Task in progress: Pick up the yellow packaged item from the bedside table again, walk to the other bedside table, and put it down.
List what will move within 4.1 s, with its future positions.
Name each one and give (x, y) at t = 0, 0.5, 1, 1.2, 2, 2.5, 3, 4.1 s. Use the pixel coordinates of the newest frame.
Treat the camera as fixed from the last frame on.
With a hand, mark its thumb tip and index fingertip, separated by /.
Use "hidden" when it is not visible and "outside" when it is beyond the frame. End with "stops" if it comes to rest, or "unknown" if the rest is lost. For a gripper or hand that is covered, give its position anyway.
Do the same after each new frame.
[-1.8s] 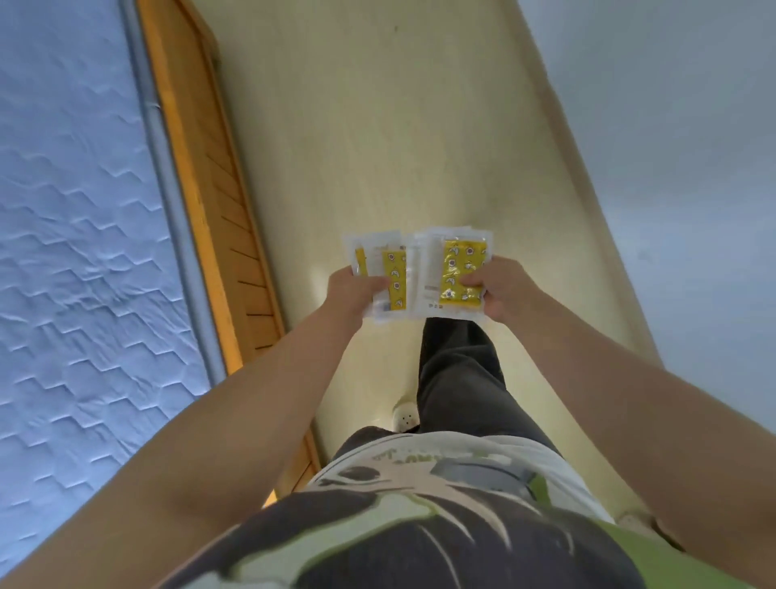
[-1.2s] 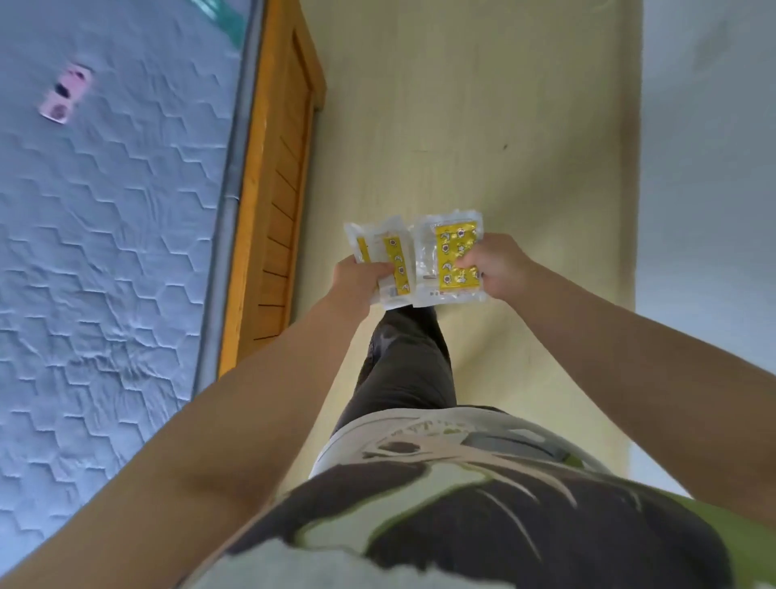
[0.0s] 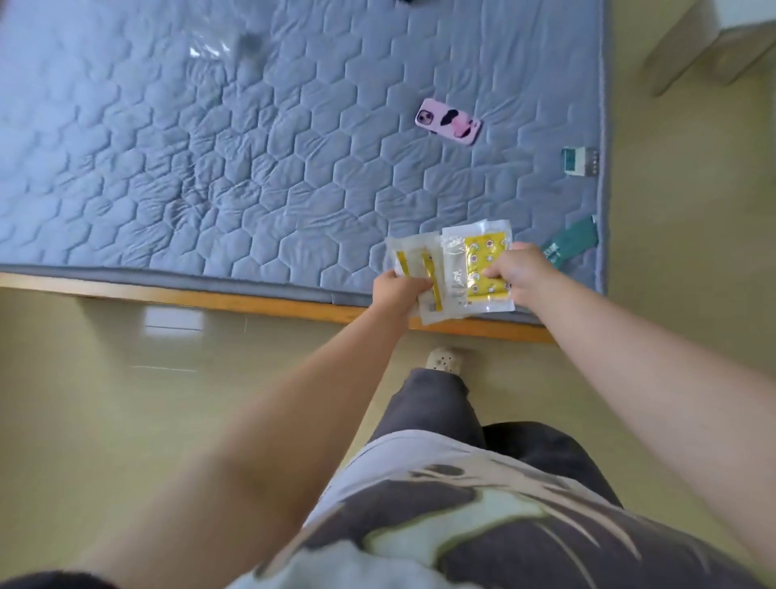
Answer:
bunch of yellow packets: (420, 276) (620, 142) outside outside outside outside outside outside
bunch of yellow packets: (479, 268) (652, 140) outside outside outside outside outside outside
left hand: (431, 286)/(422, 275) (629, 154)/(620, 145) outside outside outside outside outside outside
right hand: (481, 278)/(485, 257) (663, 148)/(648, 130) outside outside outside outside outside outside

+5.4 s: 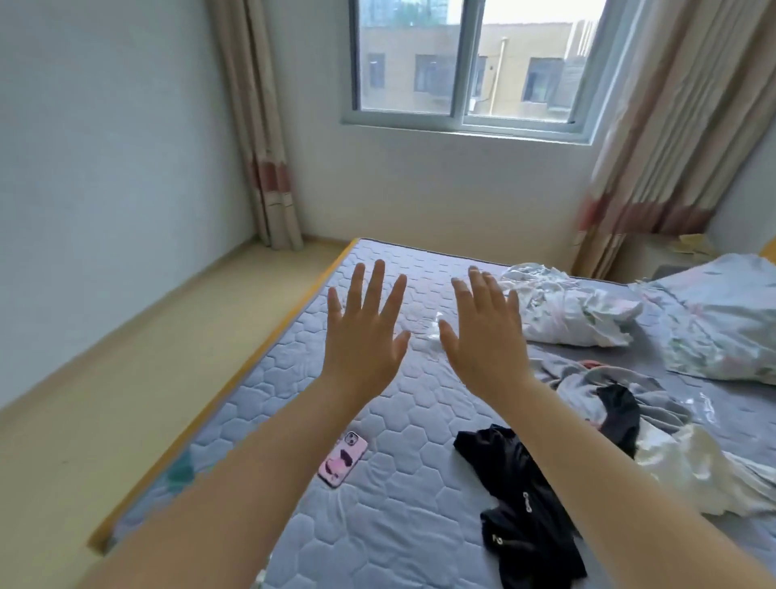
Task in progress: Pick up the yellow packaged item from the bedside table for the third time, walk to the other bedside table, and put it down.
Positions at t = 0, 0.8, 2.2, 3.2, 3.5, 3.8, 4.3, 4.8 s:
left hand: (401, 342)/(392, 285) outside (173, 144)/(175, 127) (327, 130)/(330, 116) (363, 127)/(369, 116) (407, 130)/(413, 119) (477, 138)/(486, 129) (561, 150)/(574, 141)
right hand: (442, 322)/(458, 281) outside (182, 143)/(191, 132) (332, 133)/(338, 124) (367, 129)/(375, 125) (409, 129)/(418, 127) (478, 137)/(488, 137) (565, 149)/(577, 143)

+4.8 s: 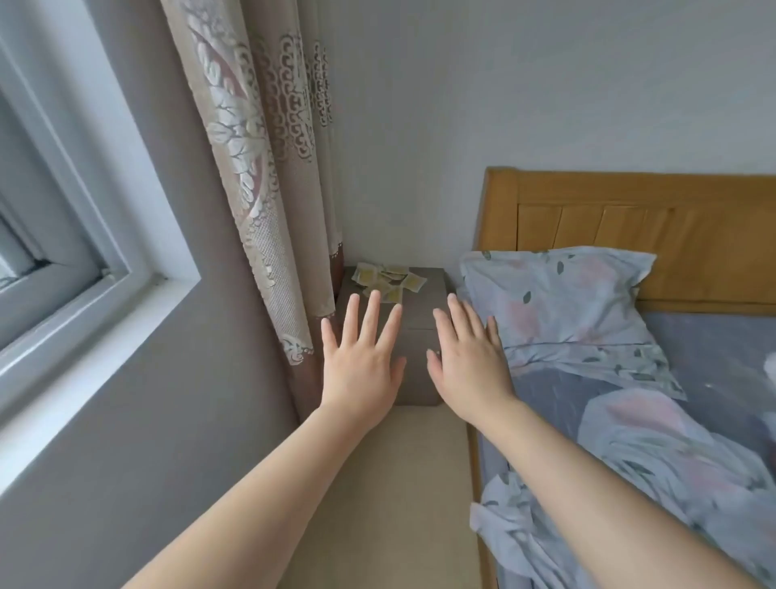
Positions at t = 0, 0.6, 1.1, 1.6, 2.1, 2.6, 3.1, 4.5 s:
bunch of yellow packets: (413, 283) (413, 283) (413, 283) (413, 283) (413, 293) (417, 297) (417, 297) (397, 277)
left hand: (400, 366)/(392, 313) (418, 243)/(411, 221) (393, 261)/(389, 248) (397, 292)/(390, 282) (393, 301)/(392, 290) (386, 298)/(377, 289) (396, 300)/(390, 299) (376, 294)/(371, 292)
right hand: (430, 352)/(439, 312) (430, 241)/(432, 225) (402, 254)/(405, 245) (407, 285)/(408, 280) (420, 291)/(406, 282) (421, 298)/(417, 287) (420, 298)/(418, 287) (397, 273)/(400, 273)

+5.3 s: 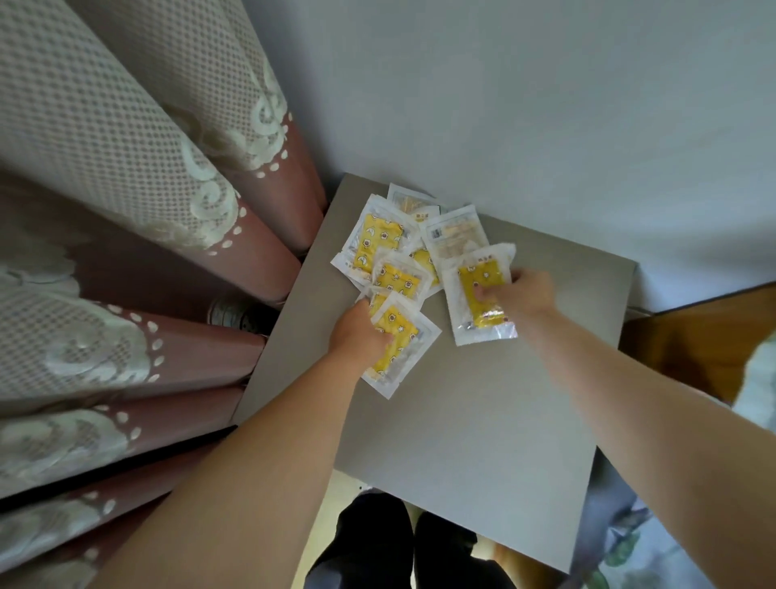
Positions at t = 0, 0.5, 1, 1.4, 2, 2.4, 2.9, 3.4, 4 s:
bunch of yellow packets: (396, 340) (401, 371) outside outside outside hidden hidden hidden hidden
bunch of yellow packets: (481, 293) (498, 361) outside outside outside hidden hidden hidden hidden
left hand: (389, 333)/(382, 312) (412, 369)/(407, 350) outside/(406, 575) outside outside unknown
right hand: (473, 293)/(487, 284) (490, 360)/(479, 348) outside/(458, 581) outside outside unknown

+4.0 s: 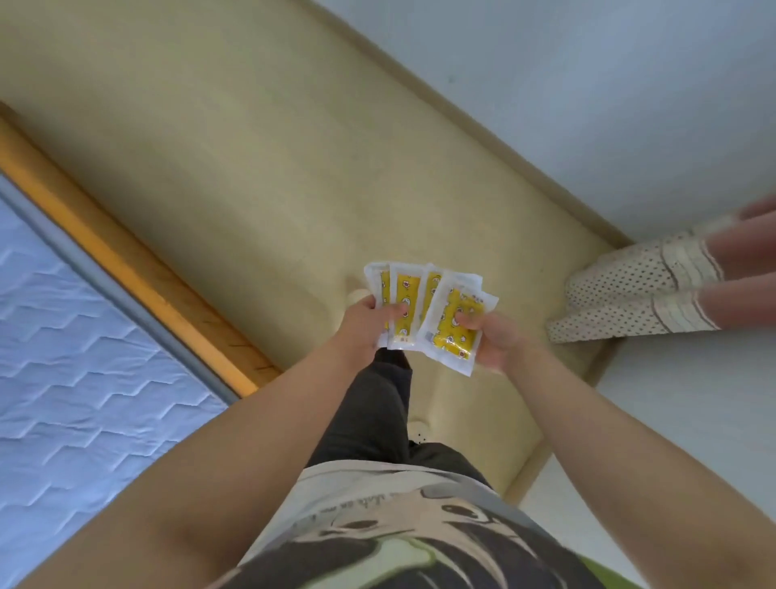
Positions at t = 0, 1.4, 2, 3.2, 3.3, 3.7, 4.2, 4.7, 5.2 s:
bunch of yellow packets: (399, 305) outside outside outside outside outside outside outside outside
bunch of yellow packets: (455, 321) outside outside outside outside outside outside outside outside
left hand: (408, 312)/(406, 300) outside outside outside outside outside outside outside outside
right hand: (451, 322)/(442, 308) outside outside outside outside outside outside outside outside

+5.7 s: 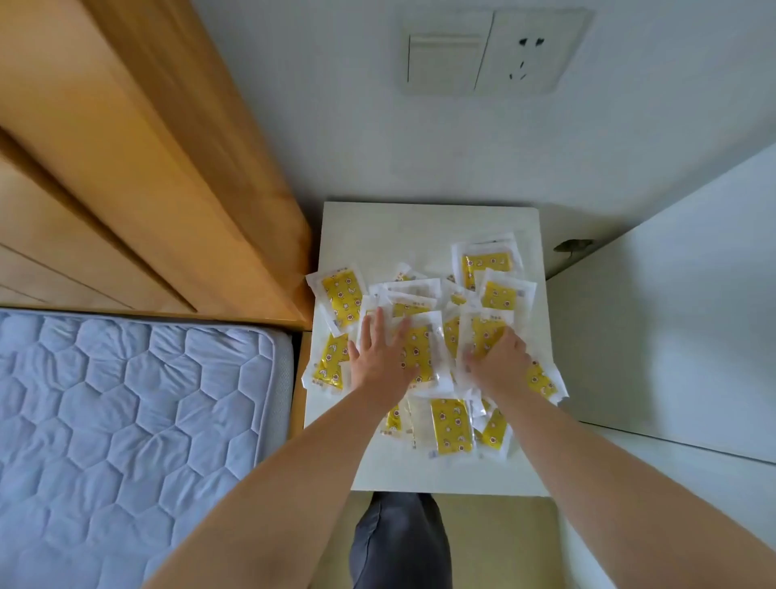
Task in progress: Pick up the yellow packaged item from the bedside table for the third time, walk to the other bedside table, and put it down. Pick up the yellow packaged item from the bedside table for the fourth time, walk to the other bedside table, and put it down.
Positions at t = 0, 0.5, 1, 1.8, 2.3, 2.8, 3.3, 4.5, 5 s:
left hand: (417, 362)/(404, 309) (415, 377)/(402, 323) outside unknown
right hand: (465, 351)/(505, 331) (460, 377)/(488, 341) outside/(420, 546) unknown

